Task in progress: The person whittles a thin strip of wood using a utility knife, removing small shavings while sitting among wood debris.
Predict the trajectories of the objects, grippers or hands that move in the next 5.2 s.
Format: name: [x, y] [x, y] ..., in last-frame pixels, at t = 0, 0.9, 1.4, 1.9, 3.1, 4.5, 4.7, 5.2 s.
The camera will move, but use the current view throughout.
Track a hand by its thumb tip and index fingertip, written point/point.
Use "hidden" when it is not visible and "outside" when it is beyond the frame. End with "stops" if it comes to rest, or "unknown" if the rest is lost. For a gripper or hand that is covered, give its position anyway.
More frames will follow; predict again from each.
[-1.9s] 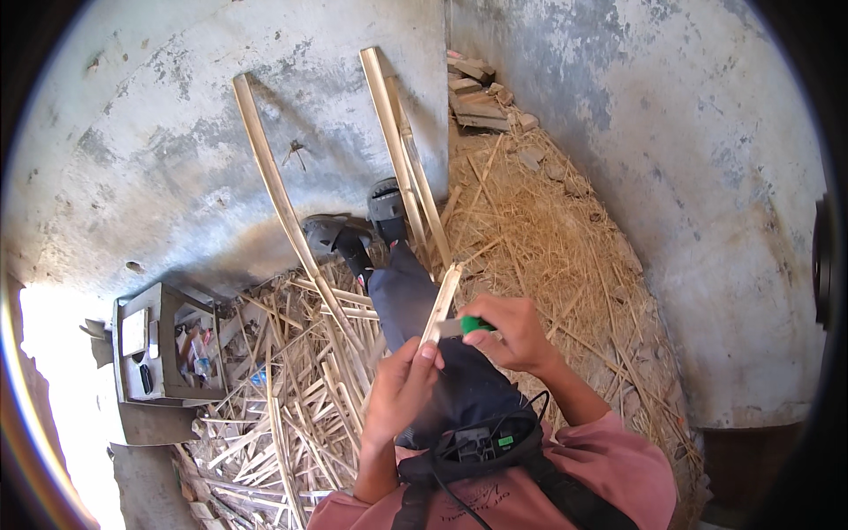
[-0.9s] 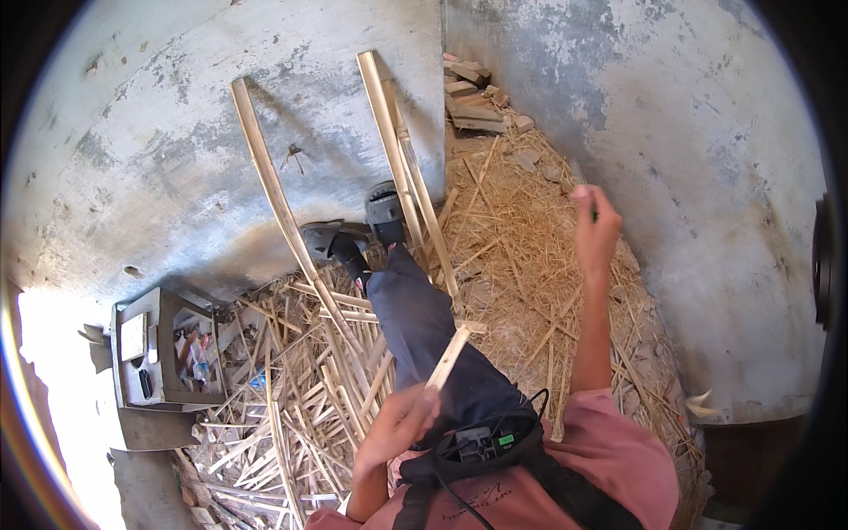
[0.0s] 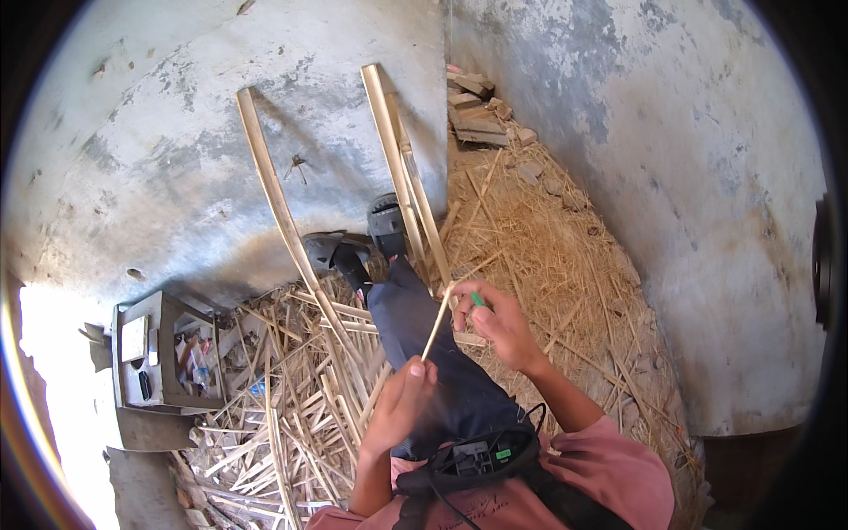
thin bamboo strip: [435, 331] [432, 326] [428, 335] [428, 337] [411, 353] [414, 343] [428, 330] [445, 367]
green utility knife: [477, 299] [455, 337] [467, 311] [492, 305] [473, 314] [475, 318] [455, 340] [520, 265]
left hand: [415, 362]/[435, 380] [419, 366]/[417, 373] [416, 372]/[416, 385] [421, 366]/[417, 376] [389, 370]/[404, 403] [410, 376]/[411, 386] [423, 373]/[421, 380] [437, 401]/[432, 408]
right hand: [465, 313]/[453, 310] [441, 351]/[452, 330] [477, 294]/[486, 282] [479, 311]/[479, 299] [462, 320]/[469, 306] [462, 330]/[466, 313] [440, 355]/[449, 334] [499, 261]/[502, 260]

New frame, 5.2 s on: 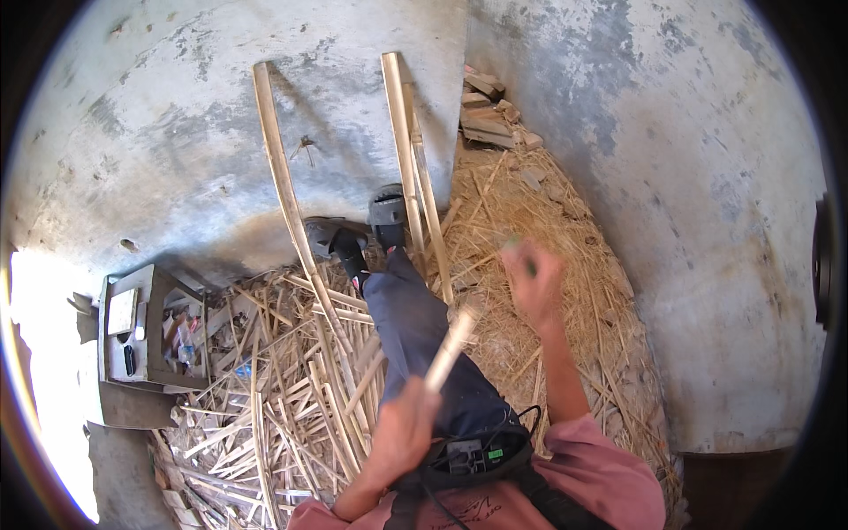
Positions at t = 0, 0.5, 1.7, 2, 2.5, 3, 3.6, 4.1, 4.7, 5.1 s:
thin bamboo strip: [444, 360] [434, 358] [456, 348] [442, 337] [458, 266] [459, 261] [448, 284] [439, 252] [444, 247] [423, 295]
green utility knife: [527, 264] [476, 294] [573, 229] [608, 227] [487, 313] [457, 337] [500, 241] [466, 299] [443, 317] [595, 183]
left hand: [434, 394]/[428, 401] [416, 354]/[450, 375] [428, 411]/[415, 357] [399, 399]/[386, 368] [418, 367]/[400, 351] [424, 368]/[417, 352] [405, 384]/[406, 382] [392, 367]/[419, 386] [402, 364]/[412, 374] [375, 409]/[393, 431]
right hand: [508, 258]/[509, 258] [453, 297]/[444, 296] [548, 219]/[542, 227] [603, 200]/[588, 207] [492, 318]/[482, 302] [440, 354]/[453, 327] [483, 253]/[489, 238] [461, 303]/[466, 286] [433, 329]/[444, 309] [583, 165]/[573, 170]

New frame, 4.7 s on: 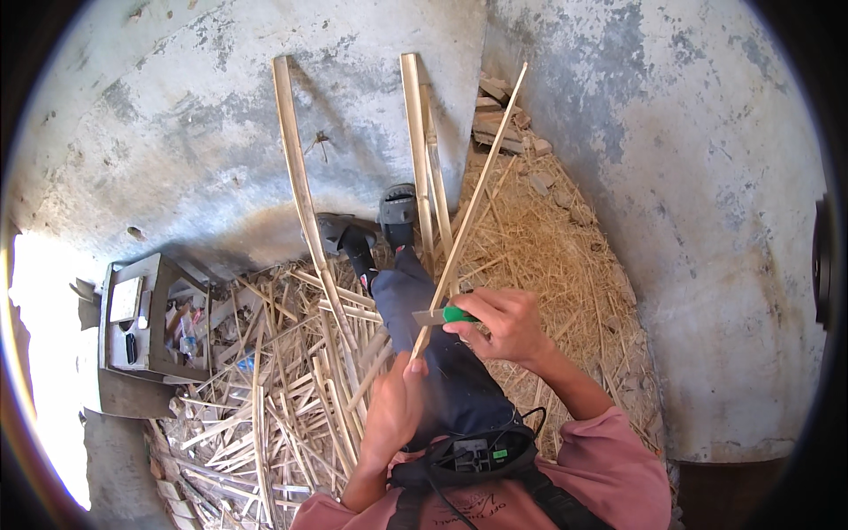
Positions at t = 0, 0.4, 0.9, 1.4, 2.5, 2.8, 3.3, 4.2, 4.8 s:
thin bamboo strip: [457, 246] [434, 294] [470, 287] [475, 259] [461, 274] [472, 270] [466, 268] [431, 282] [459, 257]
green utility knife: [456, 314] [603, 189] [520, 266] [477, 318] [536, 268] [466, 334] [459, 325] [526, 260] [452, 329]
left hand: [413, 360]/[422, 371] [383, 406]/[399, 427] [413, 364]/[445, 388] [440, 349]/[429, 350] [435, 361]/[411, 354] [447, 357]/[422, 346] [437, 351]/[420, 348] [401, 377]/[400, 374] [431, 359]/[416, 341]
right hand: [446, 326]/[457, 306] [592, 171]/[582, 176] [491, 268]/[478, 264] [464, 329]/[467, 311] [527, 275]/[523, 270] [449, 347]/[462, 326] [445, 338]/[461, 318] [515, 268]/[514, 263] [438, 344]/[449, 321]

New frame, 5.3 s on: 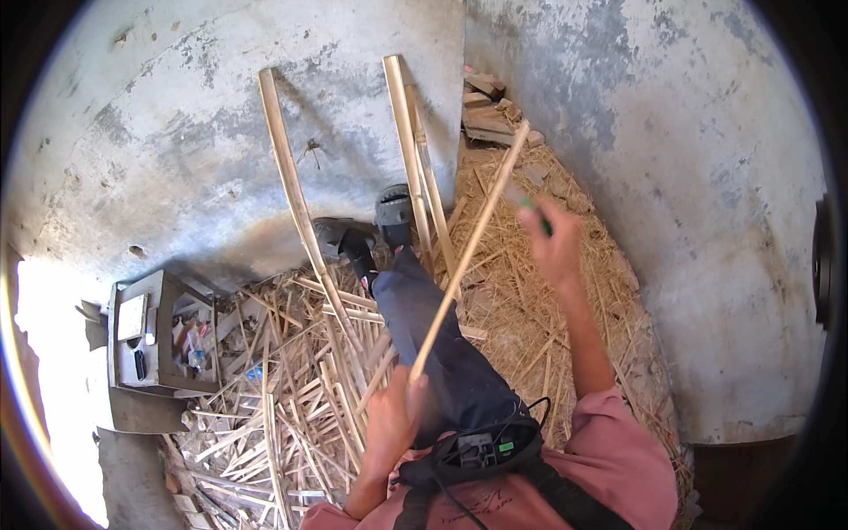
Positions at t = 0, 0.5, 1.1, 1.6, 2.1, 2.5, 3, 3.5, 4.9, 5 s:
thin bamboo strip: [456, 281] [444, 271] [455, 253] [449, 261] [430, 290] [461, 272] [464, 276] [464, 256] [391, 283] [408, 269]
green utility knife: [530, 205] [484, 280] [451, 325] [451, 317] [558, 212] [487, 293] [491, 283] [463, 321] [500, 254] [472, 289]
left hand: [420, 382]/[411, 378] [408, 348]/[439, 363] [433, 339]/[443, 349] [423, 344]/[434, 366] [407, 369]/[430, 376] [419, 342]/[442, 357] [436, 342]/[426, 332] [439, 334]/[421, 319] [382, 373]/[382, 369] [398, 360]/[394, 353]
right hand: [517, 214]/[517, 212] [467, 298]/[473, 276] [442, 337]/[449, 318] [441, 328]/[456, 308] [552, 212]/[540, 217] [453, 300]/[451, 285] [457, 293]/[451, 278] [448, 334]/[457, 312] [492, 257]/[494, 248] [460, 298]/[466, 280]

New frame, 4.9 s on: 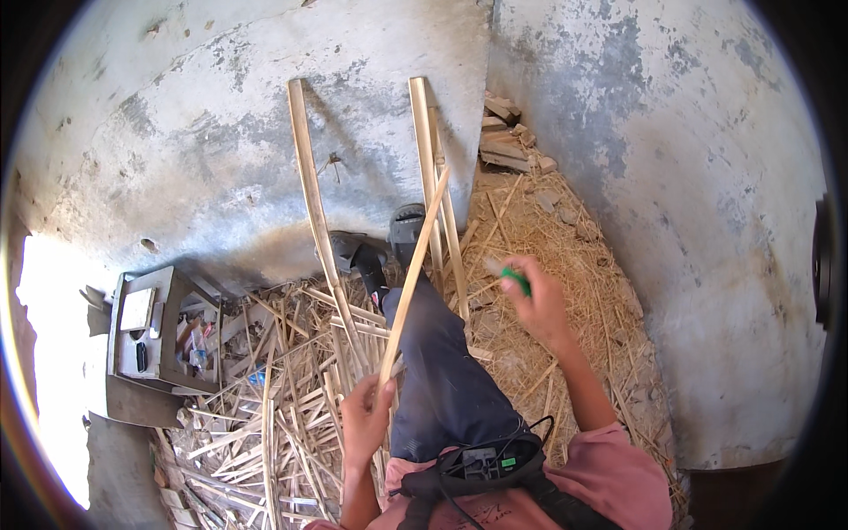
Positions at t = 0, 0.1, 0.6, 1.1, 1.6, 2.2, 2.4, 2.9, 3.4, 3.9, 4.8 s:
thin bamboo strip: [405, 298] [424, 285] [457, 263] [459, 326] [463, 269] [460, 297] [458, 327] [450, 312] [469, 292] [492, 283] [451, 311]
green utility knife: [513, 276] [485, 307] [463, 328] [595, 201] [452, 347] [505, 266] [605, 214] [506, 284] [513, 278] [574, 203] [558, 170]
left hand: [391, 384]/[391, 381] [409, 372]/[404, 366] [435, 358]/[426, 349] [420, 408]/[428, 406] [448, 358]/[433, 351] [430, 379]/[424, 379] [414, 406]/[418, 417] [421, 359]/[445, 372] [449, 303]/[468, 340] [449, 337]/[460, 374] [414, 356]/[436, 378]
right hand: [506, 278]/[508, 269] [474, 315]/[479, 299] [449, 340]/[461, 322] [589, 199]/[575, 207] [442, 357]/[452, 340] [496, 276]/[499, 265] [596, 204]/[589, 206] [485, 281]/[473, 269] [481, 276]/[469, 267] [539, 192]/[523, 196] [513, 175]/[513, 177]

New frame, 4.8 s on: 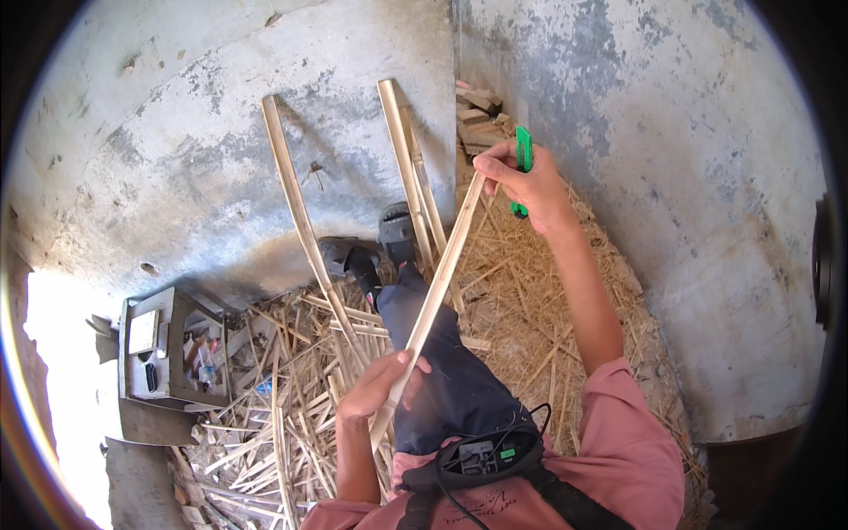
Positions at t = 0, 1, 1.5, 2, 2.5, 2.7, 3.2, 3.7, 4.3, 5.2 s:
thin bamboo strip: [432, 302] [428, 284] [448, 283] [441, 307] [450, 285] [448, 283] [439, 337] [438, 293] [444, 291] [429, 299]
green utility knife: [523, 154] [530, 192] [465, 309] [517, 226] [461, 313] [456, 313] [559, 201] [450, 318] [457, 303] [447, 322]
left hand: [403, 350]/[428, 370] [417, 324]/[416, 307] [434, 333]/[421, 311] [425, 353]/[417, 337] [426, 340]/[422, 322] [427, 343]/[422, 324] [410, 385]/[416, 373] [410, 348]/[433, 360] [417, 356]/[434, 349] [417, 350]/[412, 335]
right hand: [478, 164]/[479, 166] [483, 207]/[488, 191] [449, 325]/[465, 303] [510, 232]/[515, 227] [448, 323]/[460, 304] [442, 326]/[458, 308] [545, 206]/[546, 208] [438, 328]/[448, 310] [448, 307]/[460, 289] [434, 336]/[444, 316]

